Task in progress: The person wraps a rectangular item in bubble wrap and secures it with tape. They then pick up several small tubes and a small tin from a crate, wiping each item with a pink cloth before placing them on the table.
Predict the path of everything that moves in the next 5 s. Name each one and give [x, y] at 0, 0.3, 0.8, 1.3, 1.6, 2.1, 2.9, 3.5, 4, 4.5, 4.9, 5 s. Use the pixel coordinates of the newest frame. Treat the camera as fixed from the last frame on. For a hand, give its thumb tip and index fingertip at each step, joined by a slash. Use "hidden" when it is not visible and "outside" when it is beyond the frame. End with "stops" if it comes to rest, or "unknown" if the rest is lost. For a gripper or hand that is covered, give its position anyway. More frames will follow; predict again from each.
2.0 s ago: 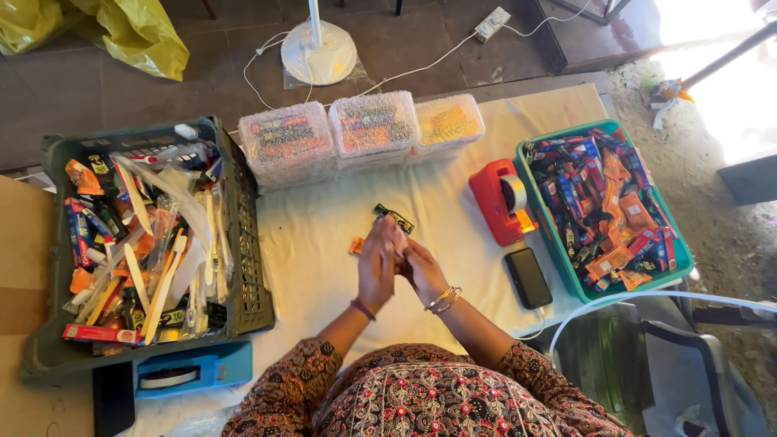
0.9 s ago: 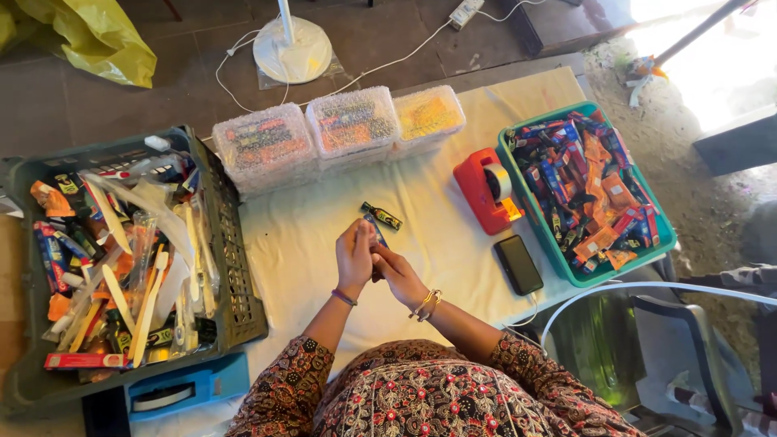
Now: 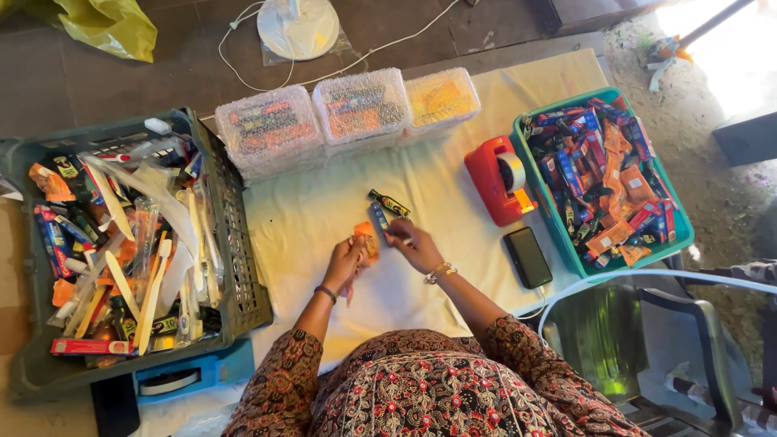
pink cloth: [350, 284] [367, 246] [373, 238] [381, 230] [386, 225] [379, 228] hidden hidden [352, 205] [353, 210] [349, 211] [349, 215]
orange sachet: [365, 239] [387, 242] hidden hidden hidden hidden hidden hidden [367, 223] [362, 224] [362, 213] [379, 227]
left hand: [361, 239]/[362, 256] [371, 235]/[369, 240] [388, 223]/[389, 200] [376, 216]/[365, 188] [392, 227]/[376, 198] [379, 224]/[378, 207] [386, 220]/[372, 194] [365, 205]/[366, 189] [339, 199]/[354, 199] [345, 206]/[372, 188] [352, 210]/[374, 194] [359, 209]/[380, 201]
right hand: [390, 240]/[391, 224] [386, 251]/[384, 229] [393, 230]/[376, 220] [395, 218]/[373, 207] [398, 218]/[372, 218] [385, 223]/[363, 218] [403, 206]/[376, 193] [389, 209]/[365, 202] [375, 237]/[371, 215] [367, 242]/[370, 207] [373, 257]/[372, 220] [376, 246]/[384, 214]

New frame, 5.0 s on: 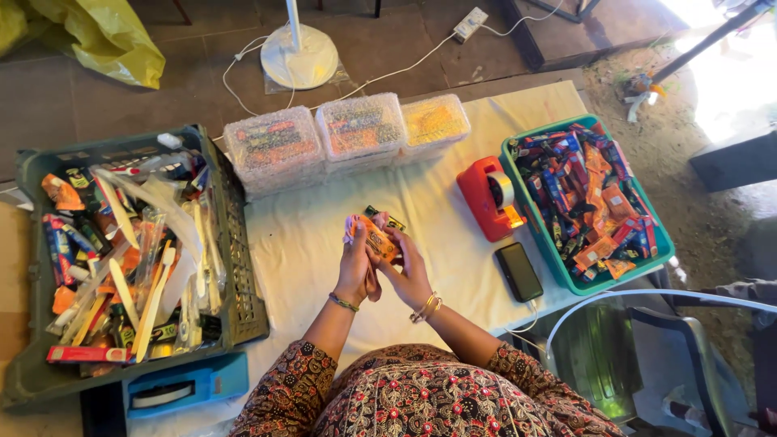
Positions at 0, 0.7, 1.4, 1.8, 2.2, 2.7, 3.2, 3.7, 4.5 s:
pink cloth: [350, 229] [322, 243] [371, 261] [360, 261] [357, 290] [376, 270] [373, 289] [357, 280] [383, 277]
orange sachet: [379, 240] [387, 249] [380, 255] [378, 249] [332, 234] stops
small light blue tube: hidden [374, 232] [374, 232] [374, 232] [382, 234] [374, 236] [366, 239] [358, 241] [344, 236]
left hand: [359, 223]/[379, 216] [330, 238]/[349, 238] [386, 268]/[384, 277] [367, 256]/[375, 270] [358, 261]/[343, 256] [389, 273]/[372, 252] [393, 277]/[382, 257] [344, 250]/[346, 256] [369, 274]/[369, 268]
right hand: [376, 259]/[384, 229] [403, 233]/[396, 234] [385, 240]/[384, 243] [398, 232]/[396, 239] [392, 256]/[400, 242] [384, 272]/[385, 265] [391, 270]/[390, 262] [398, 230]/[397, 219] [390, 278]/[390, 273]

